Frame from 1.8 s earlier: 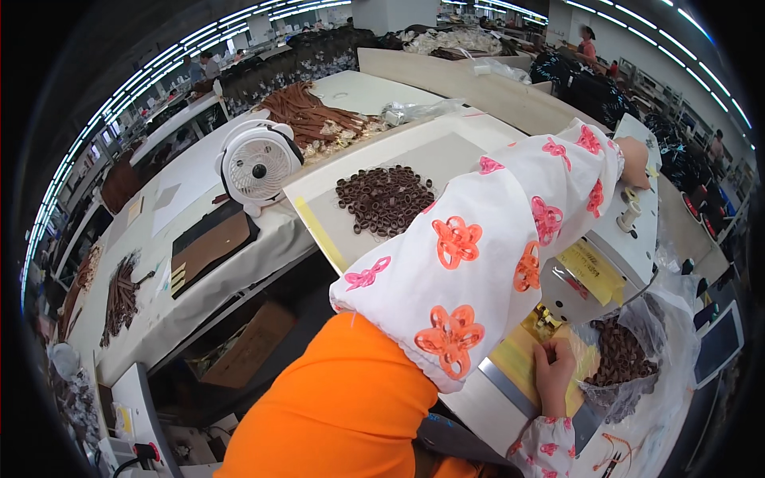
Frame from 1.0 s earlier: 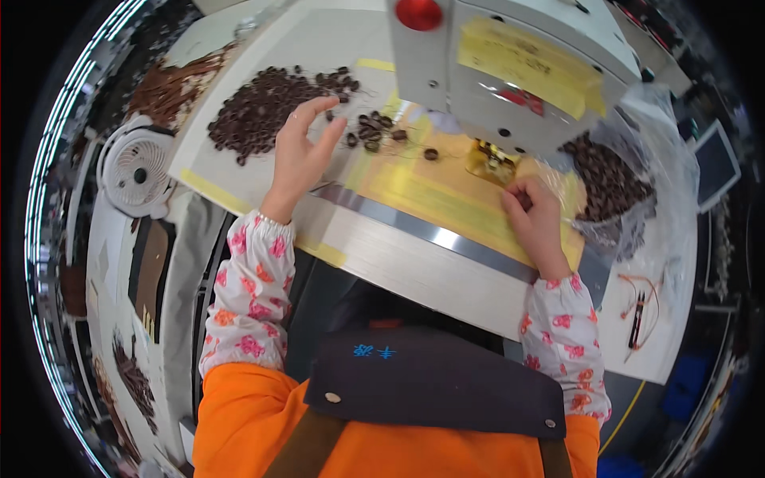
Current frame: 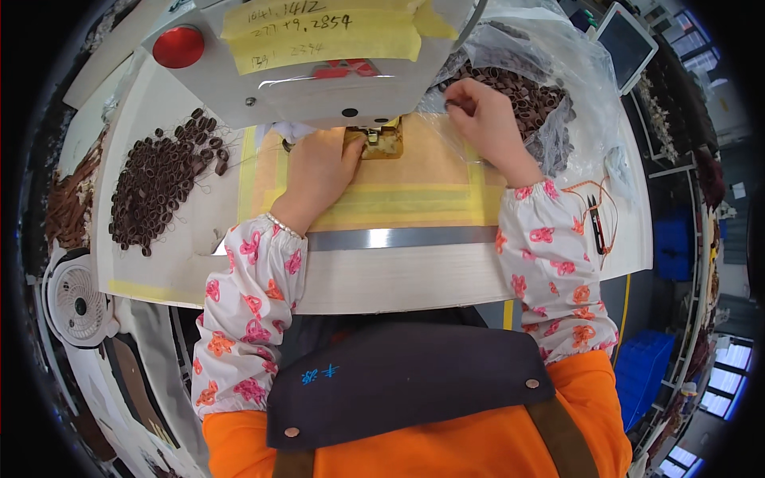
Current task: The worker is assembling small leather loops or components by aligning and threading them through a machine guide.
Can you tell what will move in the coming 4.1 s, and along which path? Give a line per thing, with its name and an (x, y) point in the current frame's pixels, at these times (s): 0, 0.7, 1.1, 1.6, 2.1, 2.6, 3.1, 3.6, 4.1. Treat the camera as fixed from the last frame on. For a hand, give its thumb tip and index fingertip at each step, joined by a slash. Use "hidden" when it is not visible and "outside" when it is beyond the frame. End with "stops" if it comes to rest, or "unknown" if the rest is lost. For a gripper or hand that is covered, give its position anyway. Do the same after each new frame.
brown leather loop: (452, 105) (387, 166) (375, 156) (380, 142) (381, 141) (380, 143) (382, 141) (380, 139) (374, 135)
left hand: (360, 141)/(342, 141) (381, 179)/(384, 156) (380, 163)/(373, 157) (375, 149)/(367, 144) (372, 142)/(362, 141) (371, 138)/(360, 139) (373, 139)/(362, 139) (371, 137)/(358, 138) (363, 136)/(353, 136)
right hand: (454, 107)/(449, 95) (390, 165)/(388, 151) (387, 168)/(391, 155) (393, 145)/(396, 138) (391, 139)/(393, 135) (392, 135)/(395, 135) (395, 137)/(403, 136) (389, 135)/(396, 134) (388, 137)/(396, 133)

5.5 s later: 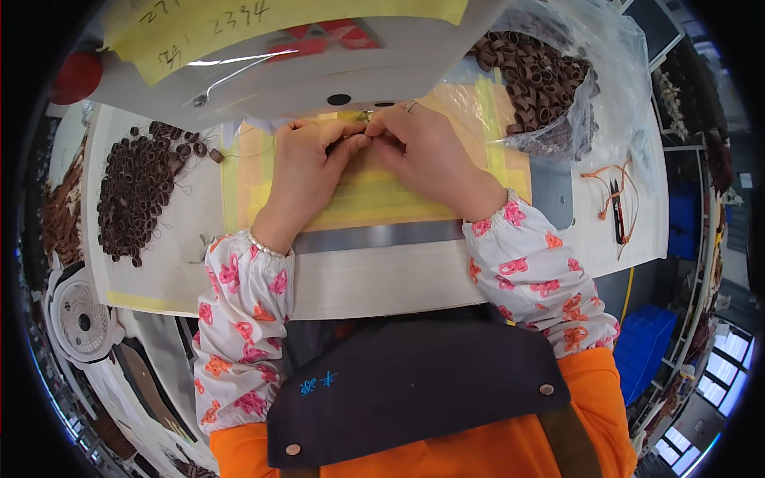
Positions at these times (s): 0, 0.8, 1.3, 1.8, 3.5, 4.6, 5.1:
brown leather loop: (369, 135) (373, 119) (375, 119) (373, 120) (277, 153) (275, 136) (275, 136)
brown leather loop: hidden hidden hidden hidden (474, 48) (386, 136) (371, 139)
left hand: (366, 139)/(365, 129) (364, 117)/(358, 114) (363, 117)/(354, 123) (362, 114)/(350, 128) (349, 128)/(340, 112) (379, 146)/(367, 145) (379, 148)/(370, 146)
right hand: (380, 142)/(380, 130) (390, 118)/(397, 117) (392, 116)/(400, 115) (389, 118)/(399, 113) (480, 53)/(483, 40) (383, 149)/(377, 121) (383, 153)/(385, 135)

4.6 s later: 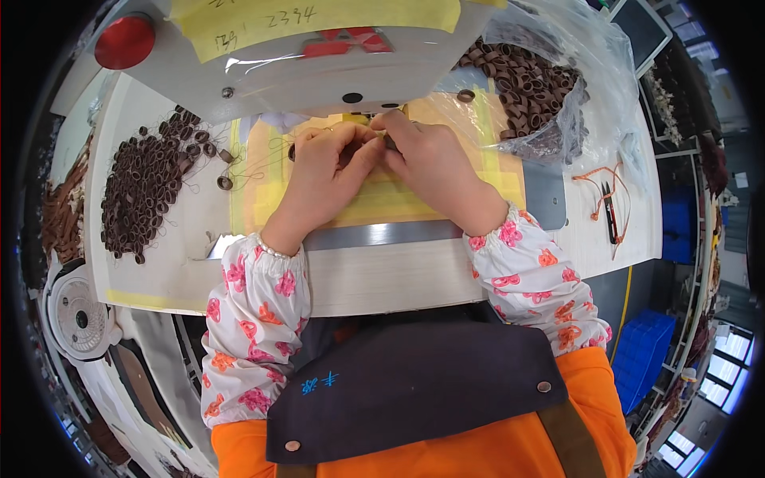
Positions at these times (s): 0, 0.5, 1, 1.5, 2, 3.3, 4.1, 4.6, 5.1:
brown leather loop: (387, 141) (373, 143) (374, 126) (375, 122) (375, 122) (372, 121) hidden hidden hidden
left hand: (380, 149)/(369, 149) (380, 152)/(372, 151) (365, 132)/(360, 122) (363, 121)/(356, 123) (362, 123)/(354, 120) (360, 121)/(347, 120) (365, 146)/(374, 138) (366, 144)/(369, 128) (368, 125)/(356, 128)
right hand: (384, 153)/(378, 126) (385, 156)/(387, 139) (385, 132)/(392, 125) (386, 119)/(392, 115) (386, 118)/(391, 113) (383, 118)/(390, 113) (380, 179)/(383, 168) (377, 140)/(387, 137) (390, 124)/(399, 123)

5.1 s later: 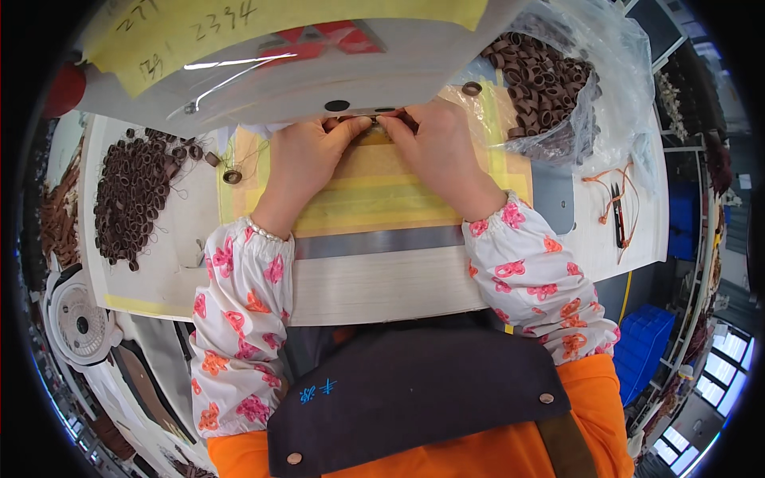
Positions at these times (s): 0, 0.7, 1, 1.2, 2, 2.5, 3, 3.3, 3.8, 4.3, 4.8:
brown leather loop: (374, 121) (376, 120) (371, 117) (369, 118) (290, 154) hidden hidden hidden hidden hidden hidden
brown leather loop: hidden hidden hidden hidden hidden (390, 114) (386, 124) (388, 128) (365, 140) (373, 120) (373, 115)
left hand: (364, 121)/(351, 123) (364, 116)/(352, 121) (364, 115)/(353, 119) (359, 116)/(346, 123) (278, 158)/(261, 186) (340, 132)/(338, 125) (344, 128)/(332, 127) (363, 132)/(356, 134) (364, 145)/(357, 136) (364, 121)/(353, 118) (362, 116)/(350, 116)
right hand: (388, 120)/(398, 118) (392, 117)/(399, 113) (386, 117)/(398, 110) (384, 115)/(393, 113) (455, 88)/(458, 78) (390, 122)/(396, 106) (387, 132)/(387, 113) (393, 138)/(391, 107) (379, 153)/(373, 129) (385, 121)/(389, 111) (390, 115)/(391, 111)

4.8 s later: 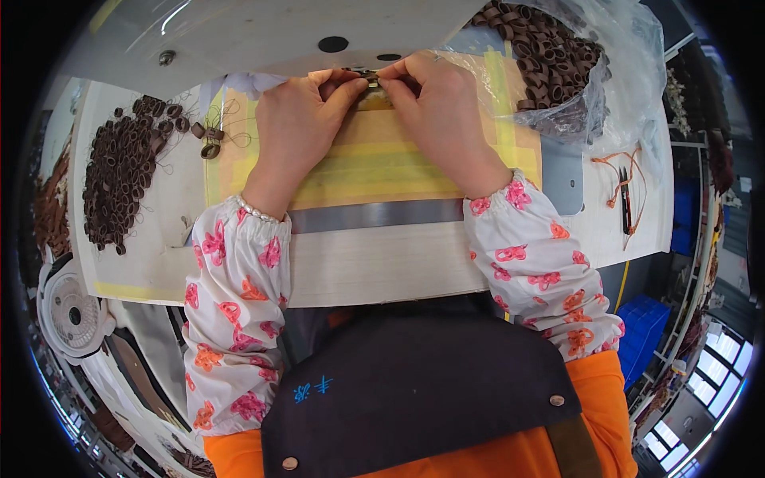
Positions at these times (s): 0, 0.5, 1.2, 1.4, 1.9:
brown leather loop: (373, 81) (372, 80) (370, 79) (369, 84) (227, 139)
left hand: (361, 82)/(348, 83) (357, 84)/(337, 83) (362, 80)/(340, 80) (348, 94)/(340, 92) (354, 111)/(360, 106)
right hand: (391, 81)/(393, 77) (388, 79)/(399, 76) (385, 79)/(399, 76) (384, 86)/(397, 79) (357, 187)/(361, 171)

